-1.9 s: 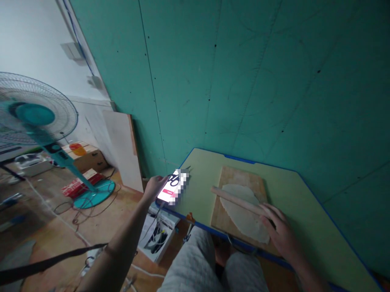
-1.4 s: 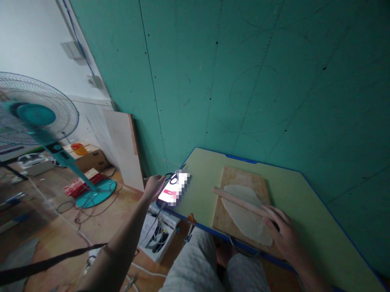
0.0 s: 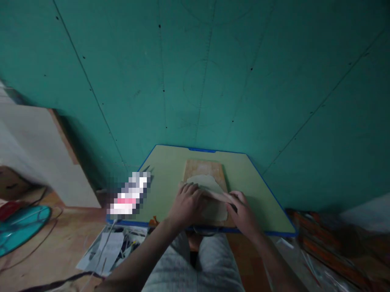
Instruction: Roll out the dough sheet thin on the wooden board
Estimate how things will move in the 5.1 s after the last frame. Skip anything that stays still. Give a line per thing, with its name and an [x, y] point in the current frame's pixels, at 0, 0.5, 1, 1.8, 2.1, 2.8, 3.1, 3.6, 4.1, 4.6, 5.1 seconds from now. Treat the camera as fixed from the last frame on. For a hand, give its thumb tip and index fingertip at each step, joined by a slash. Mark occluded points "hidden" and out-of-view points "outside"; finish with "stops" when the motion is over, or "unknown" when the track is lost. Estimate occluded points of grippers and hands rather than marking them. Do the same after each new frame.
wooden rolling pin: [211, 193] [212, 188] [213, 182] [212, 197] [215, 191] [210, 184] [208, 189] [204, 190] [206, 180] stops
left hand: [203, 200]/[204, 195] [219, 191]/[213, 182] [221, 177]/[215, 172] [209, 188]/[205, 184] [214, 179]/[213, 172] [211, 174]/[209, 172] [204, 185]/[203, 182] [208, 195]/[202, 181] [215, 171]/[209, 166] [212, 169]/[207, 164] [209, 169]/[209, 167]
right hand: [228, 203]/[222, 193] [231, 198]/[229, 190] [235, 189]/[231, 187] [228, 209]/[235, 218] [236, 204]/[241, 212] [234, 208]/[223, 194] [242, 205]/[231, 199] [217, 203]/[219, 188] [220, 178]/[221, 172] [221, 183]/[216, 179] [216, 186]/[214, 180]

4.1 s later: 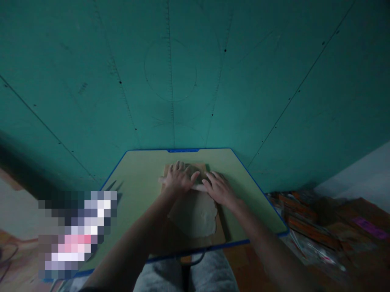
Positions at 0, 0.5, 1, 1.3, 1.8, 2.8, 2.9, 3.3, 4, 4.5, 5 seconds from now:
wooden rolling pin: [188, 185] [191, 183] [190, 185] [192, 181] [192, 184] [189, 222] [189, 222] [183, 225] [178, 226] [169, 225] [185, 221]
left hand: [198, 173]/[191, 168] [194, 172]/[189, 166] [190, 172]/[191, 169] [195, 168]/[195, 164] [191, 171]/[191, 164] [179, 268]/[193, 227] [185, 272]/[201, 240] outside outside [171, 291]/outside outside/[202, 290]
right hand: [204, 181]/[205, 173] [206, 186]/[201, 182] [199, 192]/[198, 184] [204, 186]/[199, 184] [201, 190]/[198, 182] [184, 194]/[175, 189] [180, 193]/[171, 189] [166, 180]/[162, 180] [161, 176]/[160, 184] [163, 174]/[164, 179] [171, 175]/[174, 180]

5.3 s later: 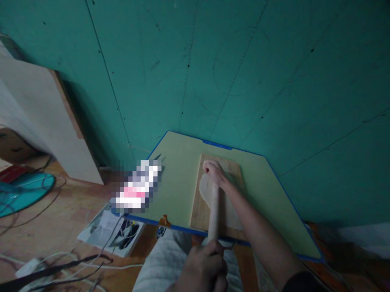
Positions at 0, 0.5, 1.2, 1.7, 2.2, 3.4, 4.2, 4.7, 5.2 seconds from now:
wooden rolling pin: [214, 209] [206, 210] [212, 212] [204, 213] [193, 211] [231, 204] [232, 189] [228, 207] [209, 223]
left hand: [217, 275]/[221, 279] [204, 256]/[208, 270] [213, 273]/[221, 279] [206, 259]/[210, 239] [186, 249]/[189, 234] [225, 199]/[222, 187] [237, 164]/[228, 164] [223, 180]/[221, 181] [214, 189]/[208, 186]
right hand: [204, 167]/[207, 172] [203, 163]/[203, 168] [206, 171]/[199, 167] [196, 164]/[192, 157] [177, 161]/[172, 156] [253, 212]/[247, 212] [252, 191]/[250, 200] [237, 225]/[241, 231] [199, 256]/[194, 273]

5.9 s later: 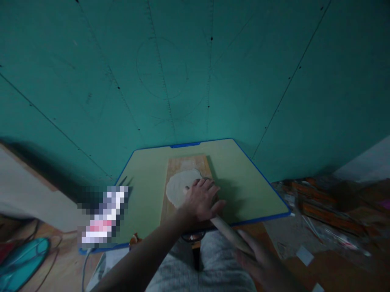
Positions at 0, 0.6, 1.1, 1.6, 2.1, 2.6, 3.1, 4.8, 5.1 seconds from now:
wooden rolling pin: [218, 222] [230, 206] [233, 201] [251, 195] [235, 196] [217, 212] [224, 204] [218, 189] [217, 184]
left hand: [223, 203]/[219, 191] [237, 174]/[228, 172] [245, 168]/[238, 167] [215, 165]/[203, 157] [201, 155]/[194, 154] [225, 197]/[221, 189] [233, 176]/[226, 174] [210, 165]/[206, 160] [213, 156]/[208, 156]
right hand: [234, 247]/[230, 234] [247, 230]/[251, 236] [250, 224]/[254, 223] [268, 220]/[266, 229] [251, 217]/[253, 224] [231, 224]/[236, 222] [240, 220]/[251, 233] [242, 194]/[235, 187] [243, 186]/[238, 182]

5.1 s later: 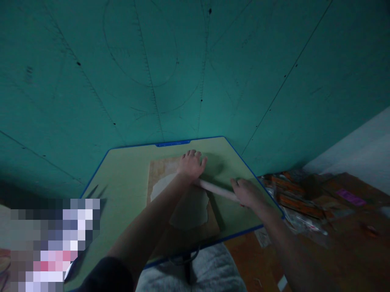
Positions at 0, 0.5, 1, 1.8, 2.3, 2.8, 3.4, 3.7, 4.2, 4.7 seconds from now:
wooden rolling pin: [210, 187] [199, 202] [193, 209] [185, 219] [185, 218] [189, 195] [194, 205] [199, 210] [193, 201] [195, 202]
left hand: [206, 157]/[200, 157] [189, 181]/[190, 171] [183, 184]/[184, 175] [171, 194]/[174, 179] [165, 199]/[169, 185] [178, 196]/[180, 187] [186, 213]/[179, 195] [194, 236]/[185, 208] [191, 223]/[186, 201] [192, 241]/[200, 210]
right hand: [237, 189]/[231, 184] [216, 214]/[223, 225] [209, 222]/[214, 231] unknown

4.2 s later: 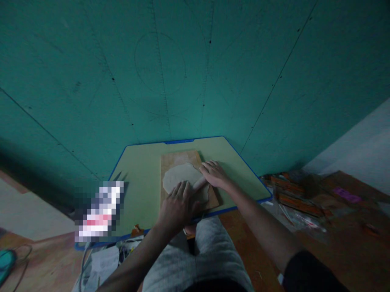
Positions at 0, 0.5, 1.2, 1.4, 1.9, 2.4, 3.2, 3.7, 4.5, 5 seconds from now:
wooden rolling pin: [198, 185] [199, 186] [206, 187] [204, 181] [199, 191] [194, 191] [200, 193] [207, 184] [210, 177] [205, 187]
left hand: [197, 201]/[192, 185] [197, 215]/[204, 188] [209, 217]/[220, 204] [195, 215]/[210, 196] [197, 209]/[206, 197] [214, 207]/[214, 181] [195, 200]/[192, 189] [202, 176]/[196, 172] [209, 158]/[202, 157] [198, 175]/[194, 166]
right hand: [201, 171]/[199, 171] [193, 163]/[196, 159] [204, 167]/[200, 162] [206, 156]/[202, 154] [236, 145]/[212, 147] [228, 151]/[206, 155] [210, 181]/[206, 181] [214, 189]/[213, 183] [222, 178]/[224, 186] [214, 196]/[221, 201]

